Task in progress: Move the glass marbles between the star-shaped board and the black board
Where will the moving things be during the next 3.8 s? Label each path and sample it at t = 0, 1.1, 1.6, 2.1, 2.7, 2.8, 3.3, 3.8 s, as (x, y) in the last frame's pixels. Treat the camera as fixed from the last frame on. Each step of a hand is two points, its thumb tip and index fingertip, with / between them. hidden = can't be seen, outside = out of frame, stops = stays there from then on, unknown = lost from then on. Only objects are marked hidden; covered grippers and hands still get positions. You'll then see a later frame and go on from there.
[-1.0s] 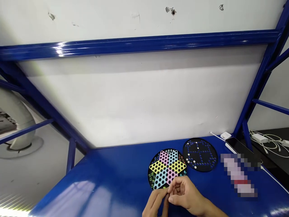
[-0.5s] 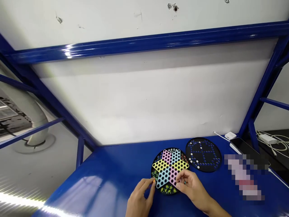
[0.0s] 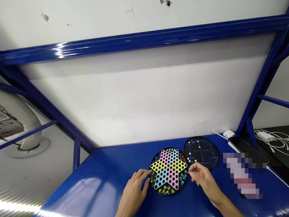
round black perforated board with printed back: (201, 154) (201, 153) (204, 150) (167, 170) (171, 169) (172, 169) (173, 170) (174, 172)
left hand: (150, 178)/(153, 172) (149, 171)/(150, 176) (153, 167)/(154, 166) (154, 160)/(152, 157) (156, 155)/(157, 156) (158, 156)/(159, 156) (162, 158)/(162, 153) (174, 169)/(172, 155)
right hand: (189, 170)/(190, 174) (204, 170)/(201, 167) (218, 157)/(214, 155) (182, 154)/(180, 152) (181, 152)/(178, 149) (180, 154)/(179, 149) (178, 158)/(177, 150) (177, 172)/(175, 155)

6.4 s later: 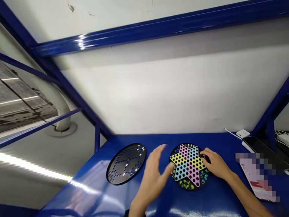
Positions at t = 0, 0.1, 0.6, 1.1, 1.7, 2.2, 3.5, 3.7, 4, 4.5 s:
round black perforated board with printed back: (126, 163) (127, 162) (153, 159) (156, 158) stops
bunch of yellow-green glass marbles: (186, 184) (188, 183) (190, 182) (194, 187) stops
bunch of light-blue glass marbles: (204, 175) (205, 175) (206, 175) (209, 179) stops
left hand: (160, 161)/(156, 149) (149, 162)/(142, 156) (170, 172)/(169, 164) (172, 171)/(171, 164) (172, 171)/(173, 166) (171, 170)/(173, 165) (162, 156)/(163, 154) (162, 157)/(163, 157) (169, 161)/(168, 160) (166, 162)/(171, 164)
right hand: (203, 157)/(200, 157) (205, 157)/(200, 155) (206, 157)/(204, 158) (210, 158)/(209, 160) (211, 160)/(209, 161) unknown

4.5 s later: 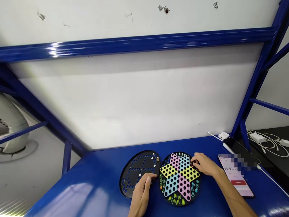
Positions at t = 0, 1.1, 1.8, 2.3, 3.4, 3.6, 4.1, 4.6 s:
bunch of red-orange glass marbles: hidden (202, 152) (198, 155) hidden hidden hidden (161, 166) (161, 166)
left hand: (151, 176)/(157, 177) (197, 167)/(194, 167) (194, 147)/(195, 148) (197, 167)/(195, 168) (135, 170)/(137, 170) (137, 169)/(139, 169) (158, 179)/(156, 166) (153, 182)/(152, 168)
right hand: (194, 162)/(193, 168) (200, 143)/(199, 146) (195, 145)/(195, 150) unknown

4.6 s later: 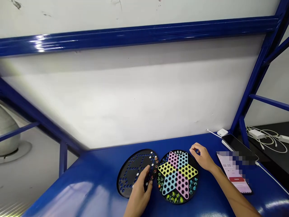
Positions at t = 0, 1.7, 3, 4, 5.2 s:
bunch of yellow-green glass marbles: (174, 198) (174, 198) (174, 198) hidden (195, 198)
right hand: (190, 148)/(191, 154) (193, 169)/(193, 175) (190, 172)/(195, 180) (185, 189)/(186, 197) (193, 180)/(190, 186)

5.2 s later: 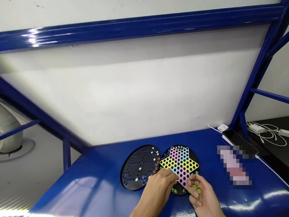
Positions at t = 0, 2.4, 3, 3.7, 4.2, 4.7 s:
bunch of yellow-green glass marbles: (196, 186) (202, 185) (196, 193) (194, 193) hidden hidden
left hand: (173, 180)/(180, 184) (177, 187)/(179, 193) (170, 182)/(177, 184) (181, 185)/(184, 185) (157, 182)/(160, 182) (160, 185)/(163, 186)
right hand: (194, 172)/(191, 178) (199, 175)/(196, 174) (191, 180)/(188, 180) (189, 179)/(188, 179) unknown

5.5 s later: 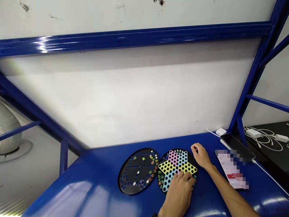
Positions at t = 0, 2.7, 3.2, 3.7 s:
bunch of light-blue glass marbles: (195, 180) hidden (192, 158) (197, 156)
left hand: (191, 187)/(195, 183) (191, 179)/(194, 180) (187, 157)/(189, 156) (189, 190)/(194, 189)

